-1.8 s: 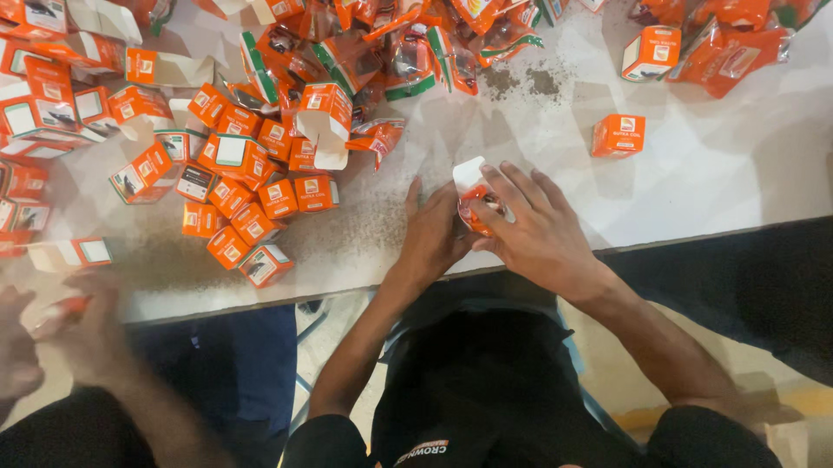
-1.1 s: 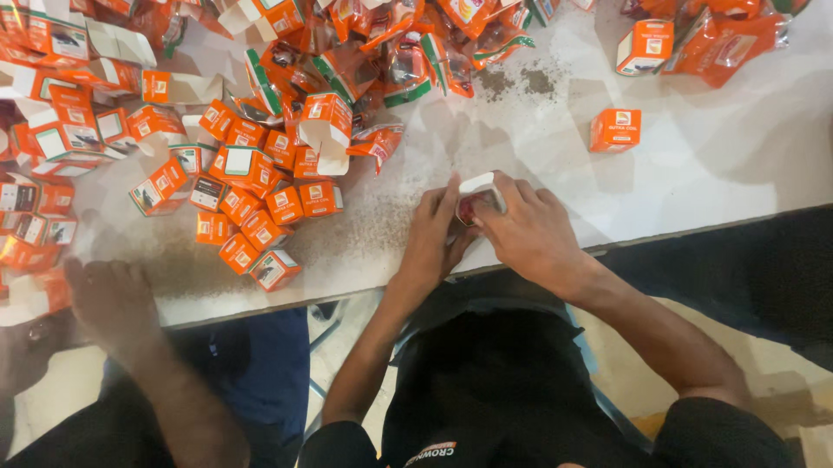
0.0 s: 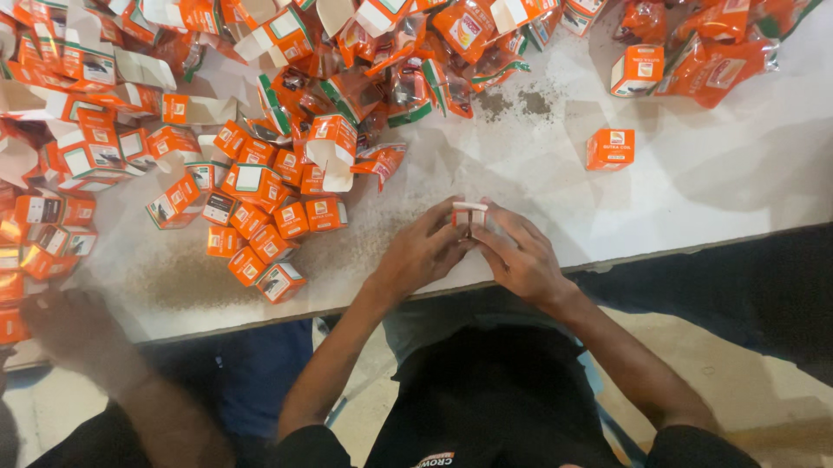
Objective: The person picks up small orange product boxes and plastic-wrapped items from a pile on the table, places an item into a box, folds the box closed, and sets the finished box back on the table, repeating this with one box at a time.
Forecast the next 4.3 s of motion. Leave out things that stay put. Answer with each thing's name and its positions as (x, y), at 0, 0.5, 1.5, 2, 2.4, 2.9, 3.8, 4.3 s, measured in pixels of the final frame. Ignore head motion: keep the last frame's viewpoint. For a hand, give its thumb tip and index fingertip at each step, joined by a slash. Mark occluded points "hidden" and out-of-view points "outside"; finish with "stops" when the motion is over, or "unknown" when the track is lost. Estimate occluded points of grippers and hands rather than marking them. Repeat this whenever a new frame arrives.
small orange product box: (469, 218) (468, 235) (468, 242) (584, 132) (584, 132) hidden hidden hidden
small orange product box: (331, 146) (331, 146) (331, 146) (336, 145) (357, 156) (466, 214) (468, 226) (475, 223)
orange plastic-wrapped item: (381, 160) (381, 160) (381, 160) (381, 160) (447, 187) (534, 223) (459, 233) (475, 225)
left hand: (467, 247)/(466, 225) (463, 250)/(451, 240) (465, 261)/(463, 250) (335, 167)/(329, 135) (350, 166)/(339, 156) (479, 229)/(443, 173) (480, 250)/(468, 204) (478, 239)/(463, 213)
right hand: (480, 245)/(473, 226) (486, 247)/(490, 247) (480, 262)/(476, 253) (473, 214)/(468, 180) (418, 198)/(410, 159) (534, 222)/(556, 187) (474, 242)/(470, 223) (476, 248)/(489, 209)

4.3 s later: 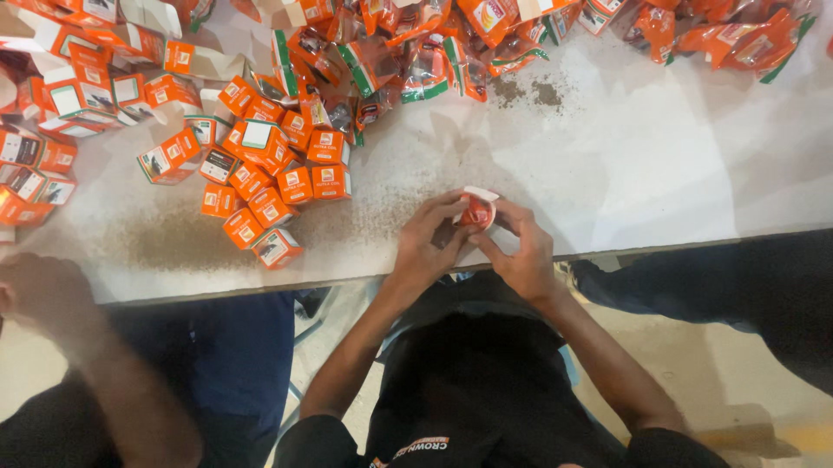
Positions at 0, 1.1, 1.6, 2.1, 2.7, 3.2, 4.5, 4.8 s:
small orange product box: (476, 211) (468, 214) (475, 216) (701, 79) stops
small orange product box: hidden hidden hidden hidden (511, 161) hidden (490, 206) (487, 206)
orange plastic-wrapped item: (489, 16) (489, 16) (489, 16) (490, 9) (592, 138) (527, 204) (498, 204) (493, 200)
left hand: (476, 229)/(464, 201) (458, 239)/(465, 222) (454, 244)/(466, 217) unknown
right hand: (473, 238)/(490, 199) (474, 232)/(469, 218) (488, 237)/(484, 222) (481, 75)/(477, 33) (574, 130)/(588, 134) (521, 205)/(527, 172) (507, 228)/(507, 199) (493, 202)/(501, 192)

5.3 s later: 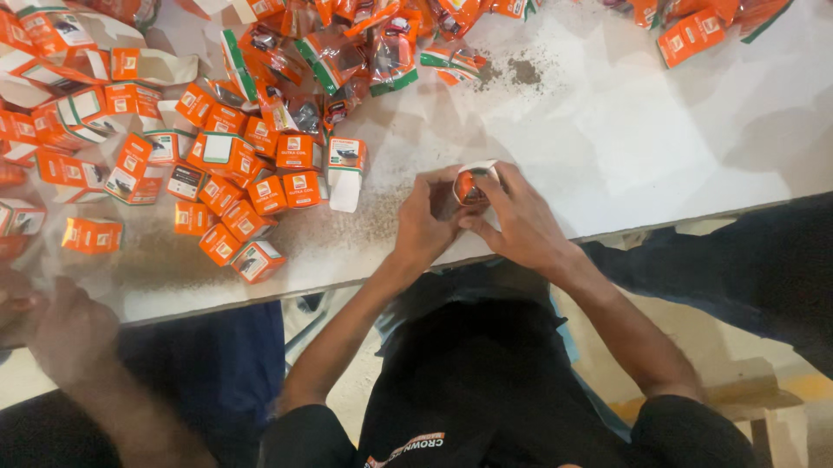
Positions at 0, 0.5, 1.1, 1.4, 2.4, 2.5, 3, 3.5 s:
small orange product box: (474, 186) (470, 179) (460, 173) (463, 174) stops
left hand: (477, 207)/(454, 168) (468, 210)/(464, 175) (455, 198)/(455, 173) (455, 199)/(459, 176) (460, 200)/(459, 188) (461, 199)/(458, 187) (460, 210)/(456, 197) (459, 212)/(459, 199)
right hand: (467, 223)/(480, 175) (477, 213)/(470, 180) (469, 219)/(467, 190) (473, 211)/(473, 191) (474, 193)/(471, 180) (474, 193)/(470, 179) (478, 203)/(466, 185) (474, 209)/(471, 196)

